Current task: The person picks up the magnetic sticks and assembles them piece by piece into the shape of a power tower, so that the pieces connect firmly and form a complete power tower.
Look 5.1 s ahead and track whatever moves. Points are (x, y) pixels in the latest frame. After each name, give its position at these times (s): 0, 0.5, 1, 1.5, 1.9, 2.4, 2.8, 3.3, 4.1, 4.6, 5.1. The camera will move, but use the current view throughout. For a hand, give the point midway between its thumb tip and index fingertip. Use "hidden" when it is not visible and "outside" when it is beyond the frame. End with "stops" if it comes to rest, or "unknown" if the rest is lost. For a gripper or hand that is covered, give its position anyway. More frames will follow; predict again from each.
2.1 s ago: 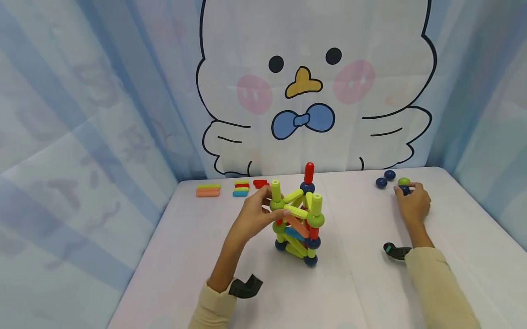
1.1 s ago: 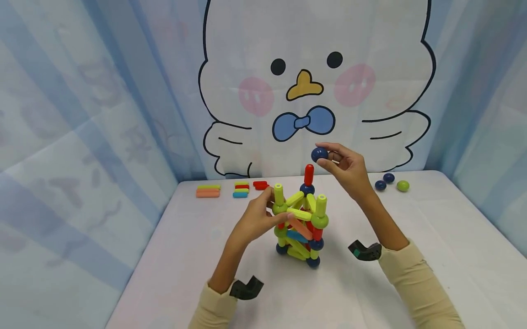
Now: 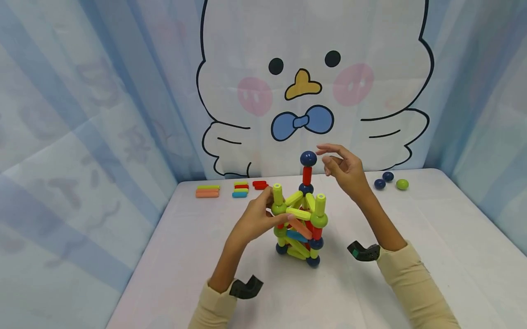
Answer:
magnetic stick tower: (300, 226) (302, 223) (307, 220) (307, 220) (307, 221) (307, 221) (308, 221) (308, 220) (308, 212) stops
dark blue magnetic ball: (308, 159) (304, 157) (290, 158) (290, 158) (290, 158) (290, 158) (290, 158) (288, 161) (283, 167) (284, 170) (286, 173)
dark blue magnetic ball: (380, 184) (377, 185) (375, 187) (360, 179) (342, 160) (333, 168) (330, 171) (331, 168) (322, 154) (319, 153) (314, 152)
green magnetic ball: (402, 184) (402, 184) (402, 184) (402, 184) (402, 184) (402, 184) (402, 184) (402, 184) (398, 185) (396, 191) (368, 170)
left hand: (289, 206) (292, 208) (305, 213) (291, 201) (296, 200) (297, 203) (296, 203) (299, 203) stops
right hand: (322, 154) (368, 171) (373, 185) (354, 175) (343, 160) (332, 167) (329, 168) (360, 160) (396, 184) (390, 187) (366, 169)

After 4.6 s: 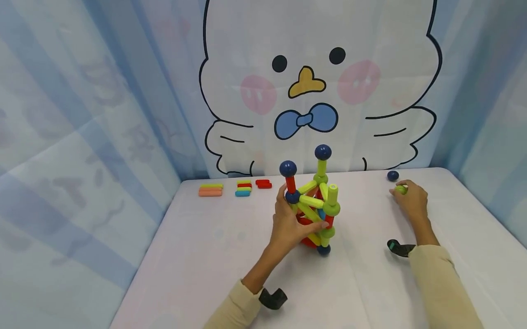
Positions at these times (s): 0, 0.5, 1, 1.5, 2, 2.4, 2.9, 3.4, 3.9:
green magnetic ball: (401, 190) (373, 170) (346, 172) (340, 178) stops
long orange magnetic stick: (211, 195) (211, 195) (211, 195) (211, 195) (211, 195) (211, 195) (211, 194) (225, 200) (278, 173)
left hand: (306, 200) (307, 202) (307, 202) (306, 201) (272, 191) (223, 190) (210, 196) (226, 203) (281, 176)
right hand: (395, 187) (371, 169) (347, 173) (340, 178) (350, 168) (332, 171) (318, 169) stops

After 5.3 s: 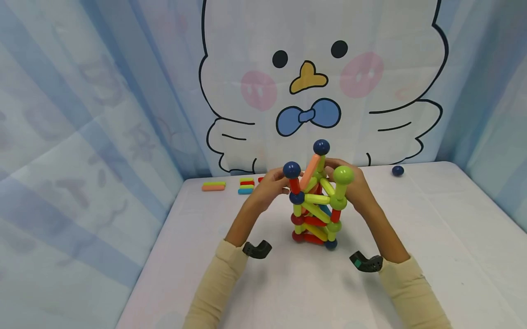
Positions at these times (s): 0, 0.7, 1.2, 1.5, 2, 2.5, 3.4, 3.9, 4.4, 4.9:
dark blue magnetic ball: (291, 170) (291, 170) (301, 179) (322, 195) (347, 180) stops
dark blue magnetic ball: (321, 147) (321, 147) (310, 148) (301, 161) (299, 164) stops
green magnetic ball: (343, 175) (343, 175) (349, 167) (350, 165) (335, 148) (327, 146) stops
long orange magnetic stick: (310, 172) (310, 171) (308, 167) (308, 186) (318, 185) stops
long orange magnetic stick: (213, 188) (213, 188) (215, 188) (214, 194) (231, 203) (282, 173) (311, 167) stops
left hand: (299, 175) (234, 194) (216, 191) (217, 194) (234, 204) (285, 171) (304, 174) (305, 175) (303, 171) (262, 184)
right hand: (325, 165) (331, 194) (335, 191) (334, 190) (332, 174) (331, 170) (329, 167) (328, 167) (331, 167) (332, 187)

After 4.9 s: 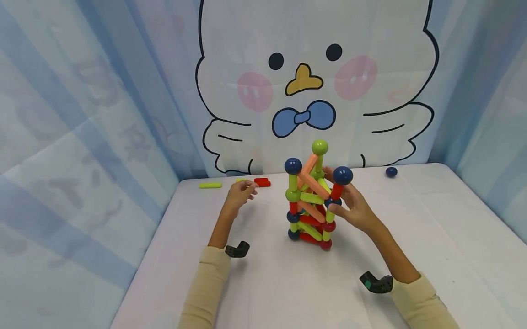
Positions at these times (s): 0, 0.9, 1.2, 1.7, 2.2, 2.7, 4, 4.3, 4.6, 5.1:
dark blue magnetic ball: (343, 176) (339, 150) (334, 143) (321, 142) (315, 144) (315, 144) (315, 144) (317, 146) (325, 149) (326, 149)
dark blue magnetic ball: (293, 166) (317, 177) (328, 170) (330, 170) (330, 171) (330, 171) (330, 171) (329, 174) (328, 179) (328, 179)
green magnetic ball: (319, 147) (295, 152) (294, 153) (289, 160) (287, 164) (287, 164) (287, 164) (288, 164) stops
long orange magnetic stick: (307, 168) (303, 178) (308, 176) (308, 179) (308, 182) stops
long lime green magnetic stick: (211, 186) (210, 186) (211, 187) (214, 186) (274, 167) (293, 159) (302, 166) (304, 166) (310, 168) (311, 168)
left hand: (258, 184) (220, 189) (217, 189) (219, 187) (274, 162) (293, 166) (277, 175) (248, 184) (244, 193) (246, 194)
right hand: (327, 187) (331, 177) (331, 169) (319, 171) (317, 173) (316, 168) (317, 168) (322, 170) (329, 171) (331, 167)

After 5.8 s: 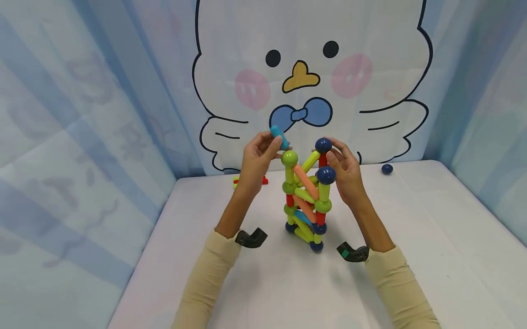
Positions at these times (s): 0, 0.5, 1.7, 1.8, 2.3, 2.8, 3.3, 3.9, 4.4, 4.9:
magnetic stick tower: (307, 200) (308, 199) (314, 200) (316, 201) (320, 201) (321, 201) (321, 201) (321, 200) (322, 201) (327, 198)
dark blue magnetic ball: (324, 145) (324, 145) (337, 149) (341, 150) (347, 152) (348, 152) (348, 152) (348, 152) (348, 152) (355, 156)
green magnetic ball: (289, 159) (289, 159) (296, 156) (299, 155) (304, 153) (305, 151) (305, 151) (305, 151) (305, 151) (311, 148)
long lime green magnetic stick: (308, 164) (308, 164) (318, 166) (321, 165) (326, 165) (329, 164) (329, 164) (329, 164) (329, 164) (334, 166)
short light blue magnetic stick: (280, 138) (304, 143) (317, 152) (320, 152) (325, 152) (326, 151) (326, 151) (326, 151) (326, 151) (332, 152)
short red magnetic stick: hidden hidden (262, 182) (262, 182) (263, 184) (287, 156) (310, 162) (315, 164) stops
left hand: (283, 139) (307, 143) (264, 180) (264, 182) (267, 186) (286, 156) (311, 166) (315, 170) (292, 164) (265, 183)
right hand: (327, 148) (327, 147) (329, 174) (331, 176) (336, 181) (336, 182) (336, 182) (336, 183) (338, 184) (341, 188)

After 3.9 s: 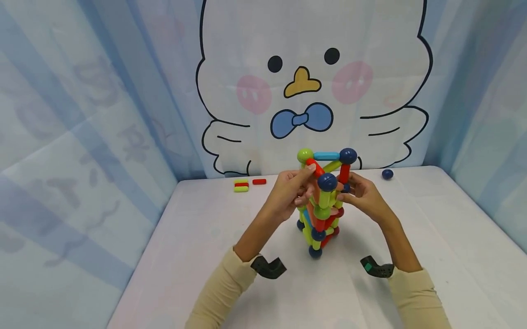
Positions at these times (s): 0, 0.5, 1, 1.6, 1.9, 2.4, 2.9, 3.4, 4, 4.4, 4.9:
dark blue magnetic ball: (348, 156) (348, 156) (355, 161) (353, 168) (348, 172) (348, 172) (348, 172) (345, 173) stops
dark blue magnetic ball: (327, 182) (327, 182) (320, 181) (309, 181) (301, 179) stops
long orange magnetic stick: (338, 187) (338, 187) (336, 188) (329, 191) (321, 192) stops
short red magnetic stick: (259, 182) (259, 182) (261, 182) (272, 179) (282, 147) (300, 158) (322, 170) (323, 176) stops
left hand: (315, 175) (292, 168) (265, 186) (277, 180) (284, 143) (303, 161) (319, 174) (320, 178) (296, 201) (245, 195) (243, 193)
right hand: (336, 187) (338, 188) (341, 192) (337, 197) (333, 199) (335, 194) (352, 174) (348, 175) (333, 197) stops

